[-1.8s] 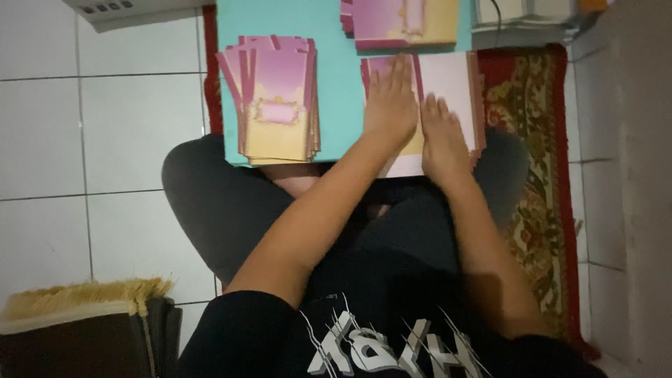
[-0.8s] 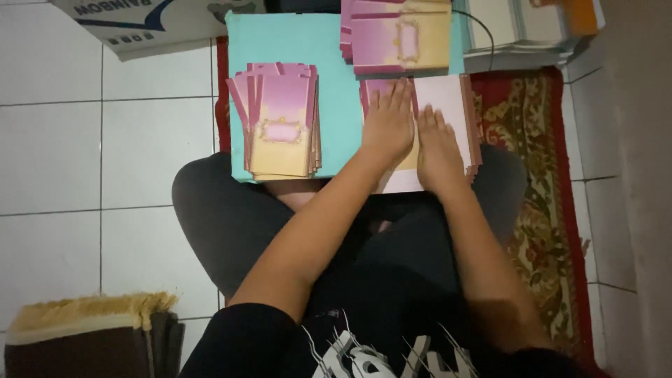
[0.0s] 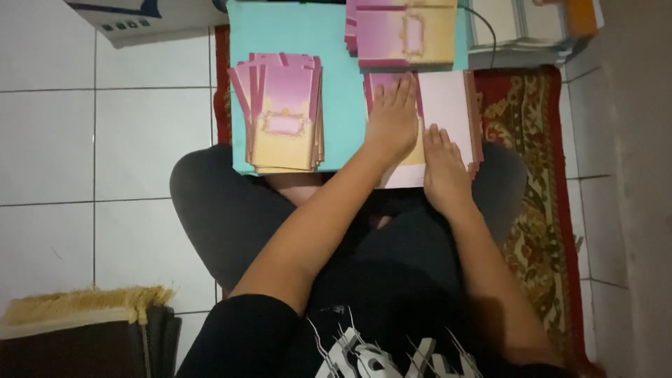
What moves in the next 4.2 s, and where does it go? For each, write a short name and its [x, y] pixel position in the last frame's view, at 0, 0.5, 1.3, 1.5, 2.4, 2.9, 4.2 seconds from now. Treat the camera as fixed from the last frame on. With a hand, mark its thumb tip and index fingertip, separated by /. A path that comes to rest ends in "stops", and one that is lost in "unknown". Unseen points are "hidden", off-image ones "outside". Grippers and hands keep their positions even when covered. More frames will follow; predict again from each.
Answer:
pink and yellow card: [395, 120] [395, 117] [292, 112] [273, 121] [280, 121] stops
pink and yellow card: hidden hidden [423, 134] [423, 134] [400, 124] [396, 127] [390, 123]
left hand: [410, 113]/[411, 83] [416, 103]/[419, 73] [305, 173]/[320, 156] [297, 180]/[304, 153] [400, 180]/[402, 128] [419, 129]/[421, 97] [406, 114]/[407, 85]
right hand: [433, 160]/[426, 131] [429, 152]/[426, 122] [431, 141]/[441, 118] [438, 149]/[470, 121] [397, 186]/[411, 134] [428, 158]/[419, 122] [422, 139]/[420, 108]

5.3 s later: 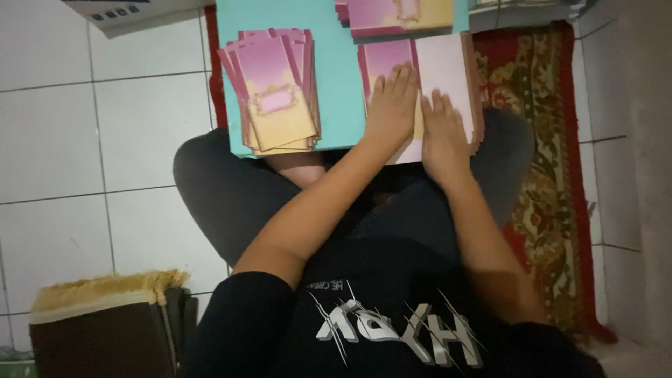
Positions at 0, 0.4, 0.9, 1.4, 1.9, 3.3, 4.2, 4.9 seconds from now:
pink and yellow card: [391, 91] [376, 129] [283, 100] stops
pink and yellow card: hidden [425, 103] [425, 103] [427, 100] [396, 99] [391, 95] stops
left hand: [415, 99]/[410, 70] [383, 172]/[404, 143] [300, 157]/[314, 122] [421, 112]/[417, 74] [373, 86]/[365, 44] [419, 81]/[413, 43] [412, 86]/[414, 54] [413, 100]/[413, 69]
right hand: [426, 127]/[425, 98] [438, 123]/[432, 106] [426, 133]/[433, 110] [459, 123]/[484, 102] [418, 134]/[416, 121] [422, 128]/[427, 100] [431, 111]/[425, 79] [424, 136]/[420, 105]

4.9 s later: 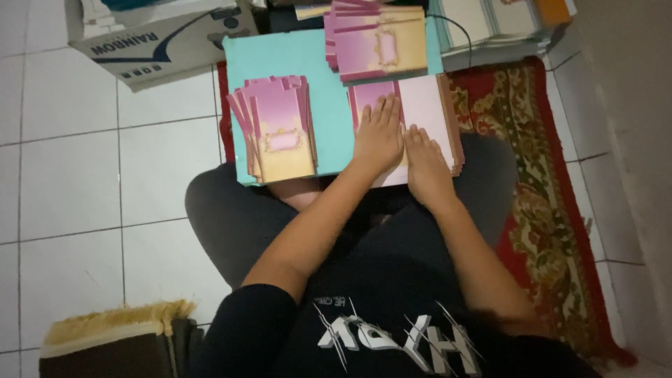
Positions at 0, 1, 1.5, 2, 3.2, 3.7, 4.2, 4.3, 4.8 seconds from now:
pink and yellow card: [378, 125] [378, 124] [380, 125] [296, 144] [283, 134] stops
pink and yellow card: hidden hidden hidden [405, 133] [399, 114] [399, 107] [378, 117] stops
left hand: [399, 127]/[397, 101] [395, 126]/[389, 97] [398, 156]/[397, 126] [317, 177]/[325, 150] [400, 123]/[402, 109] [385, 107]/[393, 108] [363, 111]/[337, 72] [377, 112]/[372, 83] [395, 111]/[402, 90]
right hand: [413, 159]/[406, 131] [411, 140]/[408, 113] [399, 112]/[402, 88] [413, 115]/[408, 102] [410, 148]/[406, 136] [402, 161]/[423, 138] [407, 140]/[406, 116] stops

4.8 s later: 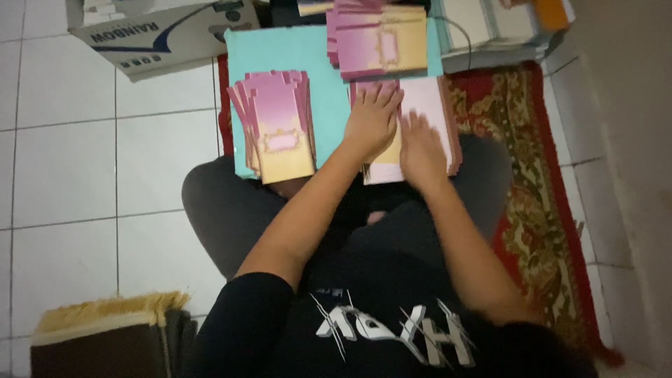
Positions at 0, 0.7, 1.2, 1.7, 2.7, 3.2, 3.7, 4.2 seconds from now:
pink and yellow card: [378, 122] [375, 118] [378, 120] [374, 118] [374, 122] [324, 123] [277, 115] [277, 115]
left hand: [395, 113]/[402, 92] [391, 110]/[393, 84] [393, 113]/[394, 86] [394, 124]/[392, 97] [389, 154]/[397, 128] [323, 169]/[335, 149] [370, 141]/[368, 118] [405, 135]/[406, 106]
right hand: [407, 142]/[404, 119] [400, 107]/[399, 84] [400, 101]/[402, 80] [395, 102]/[397, 81] [405, 131]/[402, 112] [405, 129]/[410, 109] [437, 131]/[461, 113] [440, 132]/[450, 107]

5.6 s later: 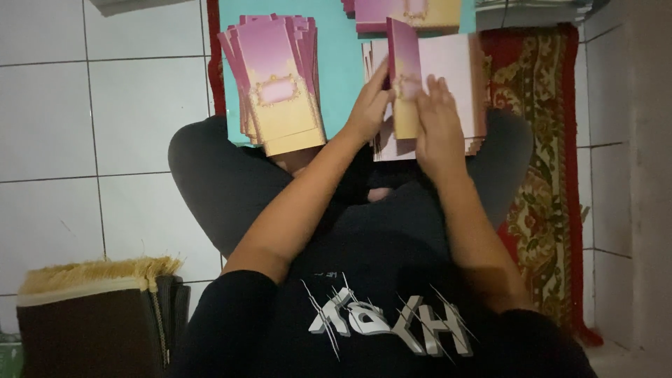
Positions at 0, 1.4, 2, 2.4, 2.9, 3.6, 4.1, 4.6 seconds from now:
pink and yellow card: [405, 82] [382, 93] [383, 98] [386, 90] [384, 84] [340, 108] [271, 81] [271, 81]
left hand: [390, 98]/[394, 52] [406, 95]/[407, 65] [405, 94]/[401, 62] [404, 93]/[399, 61] [407, 84]/[403, 51] [355, 145]/[364, 125] [400, 142]/[405, 111] [414, 120]/[417, 94]
right hand: [420, 120]/[418, 87] [416, 98]/[416, 68] [417, 102]/[418, 69] [407, 71]/[400, 48] [422, 102]/[417, 67] [476, 74]/[484, 59] [446, 101]/[477, 90] [439, 111]/[440, 92]

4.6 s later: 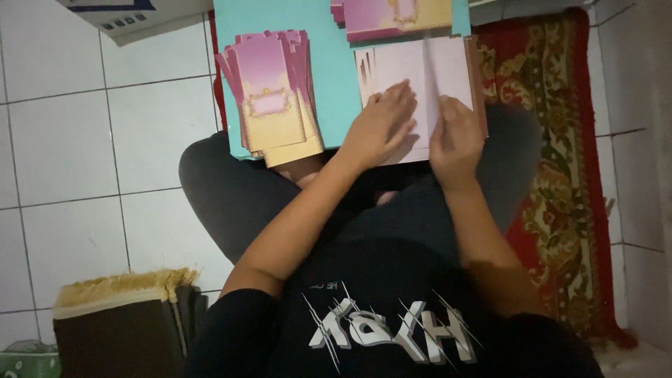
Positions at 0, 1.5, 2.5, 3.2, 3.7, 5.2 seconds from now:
pink and yellow card: [422, 102] [391, 93] [390, 93] [388, 95] [385, 100] [389, 83]
left hand: [415, 124]/[417, 96] [413, 87]/[412, 55] [410, 86]/[411, 52] [409, 110]/[412, 77] [406, 103]/[407, 71] [417, 67]/[410, 30]
right hand: [440, 114]/[439, 95] [421, 96]/[416, 61] [424, 95]/[421, 58] [423, 105]/[421, 71] [418, 93]/[417, 61] [425, 120]/[425, 87]

